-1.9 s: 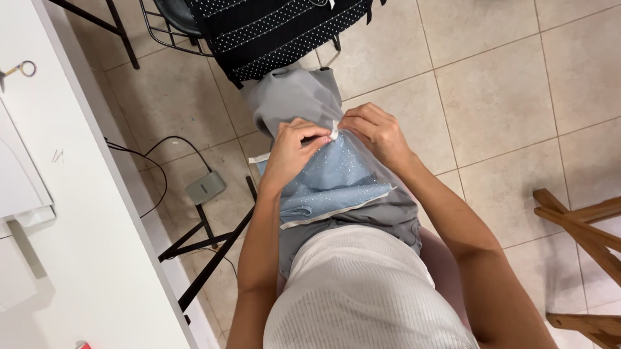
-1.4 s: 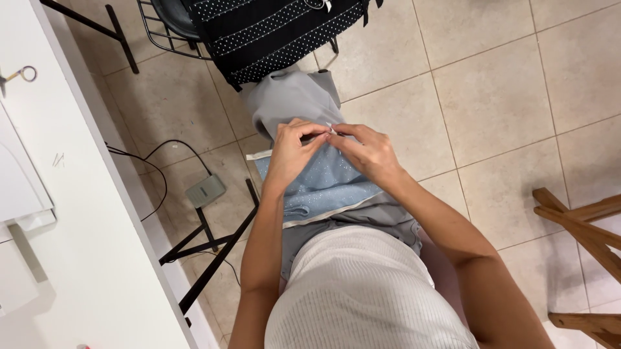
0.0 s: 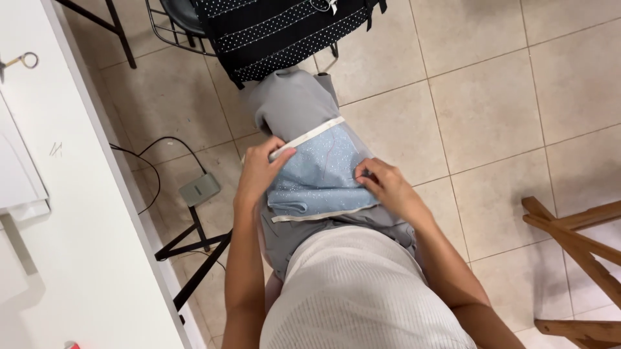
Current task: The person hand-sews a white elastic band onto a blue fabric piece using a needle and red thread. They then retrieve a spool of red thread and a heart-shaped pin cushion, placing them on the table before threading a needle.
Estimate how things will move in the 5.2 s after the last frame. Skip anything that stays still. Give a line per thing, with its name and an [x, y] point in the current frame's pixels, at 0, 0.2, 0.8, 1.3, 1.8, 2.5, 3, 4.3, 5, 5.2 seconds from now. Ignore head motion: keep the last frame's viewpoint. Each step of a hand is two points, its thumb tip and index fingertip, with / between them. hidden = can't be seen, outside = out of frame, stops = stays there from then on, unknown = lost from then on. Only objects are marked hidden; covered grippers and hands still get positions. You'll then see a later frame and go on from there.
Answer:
blue speckled fabric with white elastic trim: [320, 173] [331, 174] [335, 176] [336, 177] [338, 179] [339, 183] [335, 185] [327, 174] [342, 172] [343, 171]
sewing needle with red thread: [356, 175] [371, 169] [337, 134] [338, 130] [337, 137] [336, 143] [331, 146] hidden hidden hidden
left hand: [297, 151]/[287, 155] [301, 166]/[295, 169] [323, 147]/[323, 145] [320, 147]/[324, 144] [333, 146]/[335, 144] [332, 151]/[337, 148] [331, 149]/[336, 146] [317, 144]/[327, 135] [334, 141]/[336, 131] [337, 137]/[340, 131]
right hand: [358, 182]/[358, 178] [373, 173]/[372, 169] [341, 133]/[337, 133] [345, 129]/[341, 130] [348, 130]/[341, 136] [343, 136]/[340, 142] [335, 152]/[332, 150] [341, 178]/[337, 173] [347, 127]/[348, 130] [359, 124]/[361, 119]

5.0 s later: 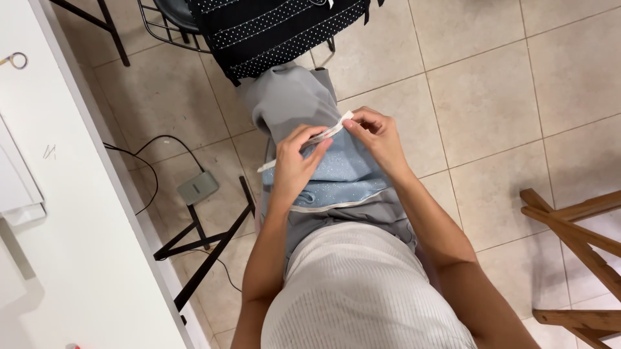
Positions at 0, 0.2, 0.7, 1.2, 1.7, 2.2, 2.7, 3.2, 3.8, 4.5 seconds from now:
blue speckled fabric with white elastic trim: [338, 170] [339, 169] [339, 171] [337, 168] [333, 168] [329, 168] [324, 170] [315, 170] [318, 158] [319, 170]
sewing needle with red thread: hidden hidden [351, 120] [372, 97] [353, 102] [353, 105] [351, 103] [331, 139] [304, 191] [402, 142]
left hand: [329, 139]/[332, 128] [332, 135]/[336, 128] [335, 139]/[341, 129] [328, 139]/[326, 121] [313, 139]/[311, 138] [284, 154]/[289, 153] [253, 158]/[259, 159] [246, 167]/[251, 166] [276, 181]/[280, 177] [279, 145]/[277, 141]
right hand: [343, 124]/[344, 128] [355, 122]/[357, 117] [351, 118]/[353, 118] [373, 91]/[372, 93] [355, 99]/[350, 98] [356, 101]/[351, 101] [355, 101]/[351, 102] [323, 151]/[319, 145] [304, 194]/[300, 192] [405, 141]/[402, 136]

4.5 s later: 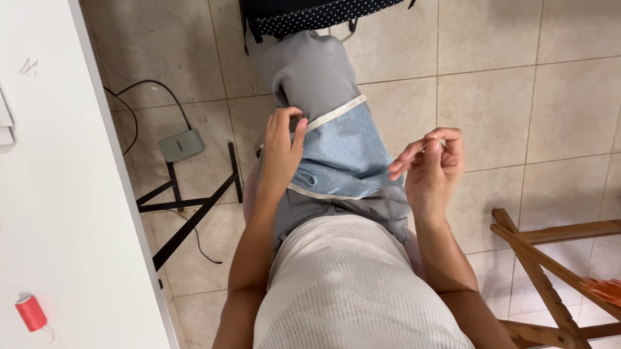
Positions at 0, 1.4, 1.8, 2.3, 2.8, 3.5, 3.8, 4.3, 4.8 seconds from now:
blue speckled fabric with white elastic trim: [338, 155] [334, 156] [333, 160] [339, 162] [339, 168] [351, 149] [342, 154] [331, 158] [329, 158]
sewing needle with red thread: [433, 142] [337, 115] [338, 118] [343, 119] hidden hidden hidden hidden hidden
left hand: [306, 120]/[302, 116] [325, 127]/[322, 126] [321, 126]/[327, 127] [335, 126]/[340, 126] [337, 124]/[340, 123] [321, 122]/[331, 121] [328, 118]/[342, 109] [311, 132]/[309, 134] [314, 130]/[314, 130]
right hand: [437, 142]/[434, 137] [344, 114]/[338, 115] [342, 116]/[340, 117] [345, 121]/[344, 115] [340, 132]/[335, 136] [351, 199]/[344, 199] [362, 137]/[360, 136] [337, 116]/[331, 114] [340, 116]/[333, 119]

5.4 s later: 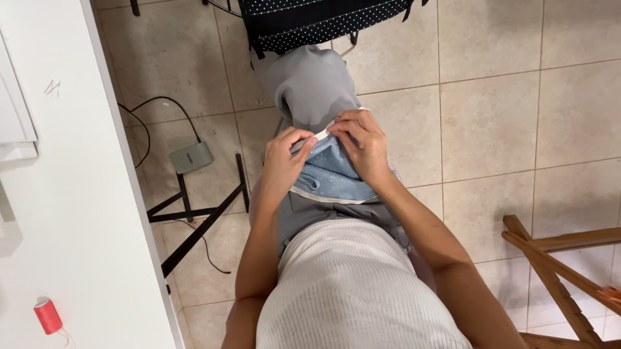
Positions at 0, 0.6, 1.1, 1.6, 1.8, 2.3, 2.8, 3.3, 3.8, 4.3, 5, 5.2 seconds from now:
blue speckled fabric with white elastic trim: [328, 168] [332, 171] [335, 173] [340, 177] [352, 157] [351, 159] [348, 161] [351, 165] [402, 210] [350, 158] [352, 156] [349, 166]
left hand: [316, 140]/[316, 142] [320, 142]/[326, 140] [328, 141]/[333, 142] [324, 138]/[331, 140] [316, 137]/[324, 135] [317, 136]/[326, 134] [310, 140]/[315, 139] [312, 162]/[312, 166] [355, 216]/[347, 223] [325, 125]/[323, 128] [336, 122]/[324, 127] [335, 123]/[324, 128]
right hand: [332, 129]/[331, 128] [335, 133]/[334, 131] [336, 136]/[334, 134] [324, 161]/[316, 160] [324, 190]/[315, 190] [336, 194]/[328, 197] [387, 104]/[381, 117] [386, 111]/[375, 108] [475, 147]/[482, 144] [373, 118]/[377, 119] [363, 163]/[362, 162] [361, 125]/[361, 125]

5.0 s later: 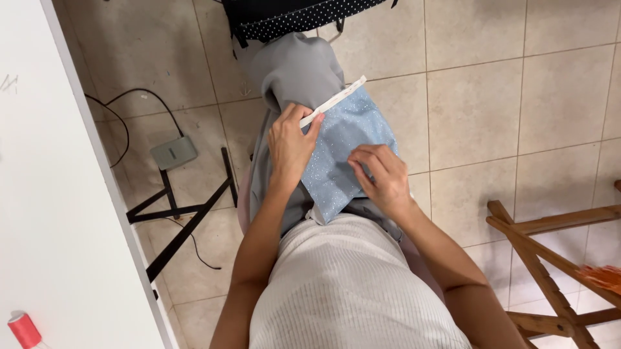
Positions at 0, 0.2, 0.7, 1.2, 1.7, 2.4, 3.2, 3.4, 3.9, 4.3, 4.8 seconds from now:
blue speckled fabric with white elastic trim: [340, 151] [337, 161] [341, 164] [340, 169] [340, 171] [343, 172] [344, 179] [358, 150] [342, 171] [341, 171] [344, 176]
sewing needle with red thread: hidden hidden [338, 104] [326, 112] [322, 119] [327, 120] [321, 120] [319, 120] [315, 119] [310, 123] [304, 133]
left hand: [322, 116]/[311, 121] [321, 117]/[310, 122] [311, 124]/[312, 124] [306, 128]/[308, 126] [311, 132]/[308, 126] [316, 136]/[318, 131] [318, 137]/[318, 133] [310, 132]/[314, 129] [306, 138]/[305, 135] [295, 136]/[294, 140] [302, 141]/[302, 140]
right hand: [351, 158]/[350, 158] [349, 119]/[349, 119] [338, 103]/[340, 102] [334, 109]/[332, 113] [327, 117]/[330, 123] [332, 118]/[331, 120] [315, 136]/[313, 138] [303, 178]/[296, 178] [323, 119]/[316, 120] [317, 121]/[315, 124] [308, 128]/[310, 133]

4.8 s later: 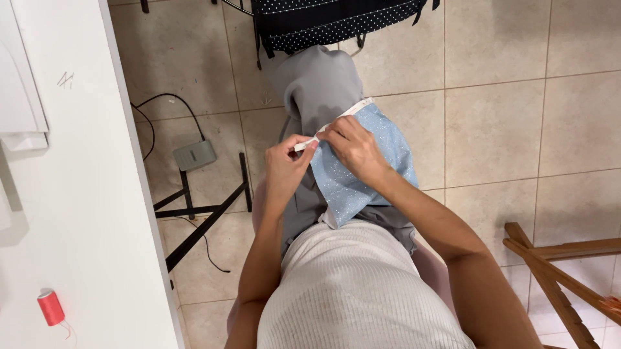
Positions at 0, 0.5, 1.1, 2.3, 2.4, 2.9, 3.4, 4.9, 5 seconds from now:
blue speckled fabric with white elastic trim: [354, 179] [356, 176] [357, 181] [355, 172] [355, 173] [354, 175] [359, 171] [347, 159] [344, 159]
left hand: [315, 144]/[315, 144] [313, 144]/[313, 141] [318, 144]/[320, 139] [301, 145]/[302, 141] [301, 145]/[299, 144] [303, 144]/[301, 144] [305, 143]/[305, 143] [273, 149]/[270, 144] [271, 149]/[271, 144]
right hand: [322, 132]/[323, 137] [333, 130]/[330, 133] [329, 138]/[328, 133] [318, 141]/[317, 134] [314, 144]/[310, 132] [318, 136]/[316, 143] [313, 134]/[317, 145] outside outside

